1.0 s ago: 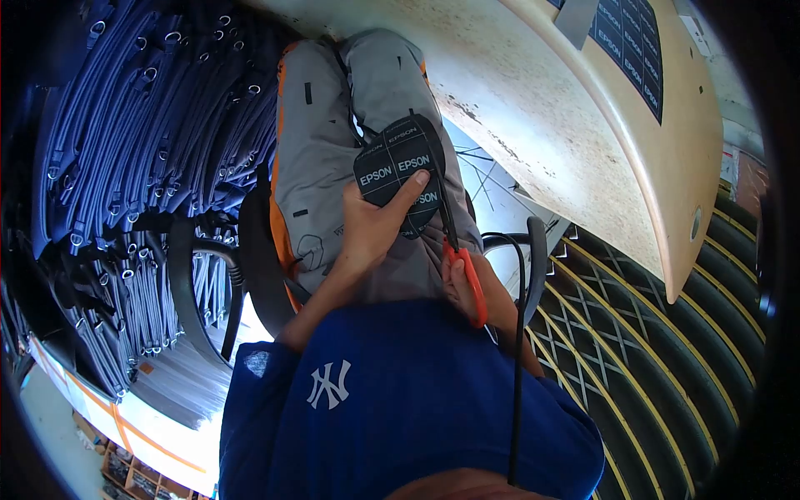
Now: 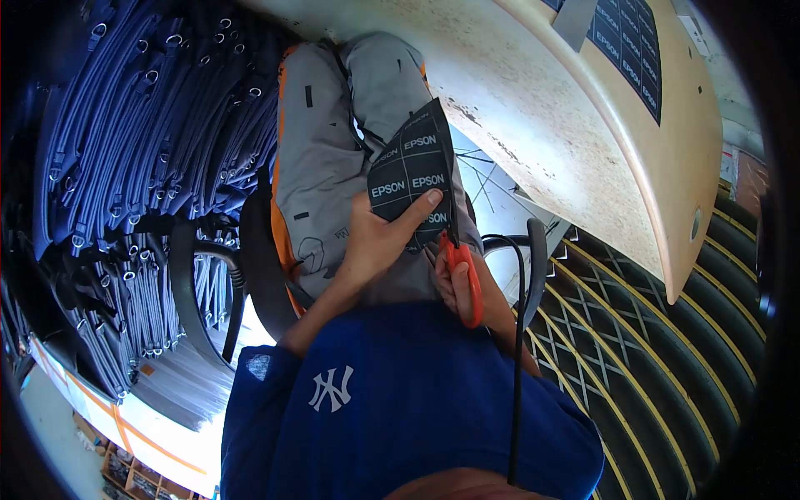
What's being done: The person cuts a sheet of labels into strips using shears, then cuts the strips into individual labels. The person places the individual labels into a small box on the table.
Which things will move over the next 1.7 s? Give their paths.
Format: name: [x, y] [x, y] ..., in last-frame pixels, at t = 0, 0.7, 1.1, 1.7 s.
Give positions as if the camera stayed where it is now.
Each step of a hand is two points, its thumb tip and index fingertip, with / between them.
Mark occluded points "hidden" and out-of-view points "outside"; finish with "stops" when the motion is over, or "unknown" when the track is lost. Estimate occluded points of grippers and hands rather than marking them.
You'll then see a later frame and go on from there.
black EPSON label sheet piece: [412, 174] [421, 169] [404, 130] [406, 148]
left hand: [434, 194]/[434, 186] [395, 182]/[409, 173] [417, 143]/[421, 132] [433, 163]/[434, 149]

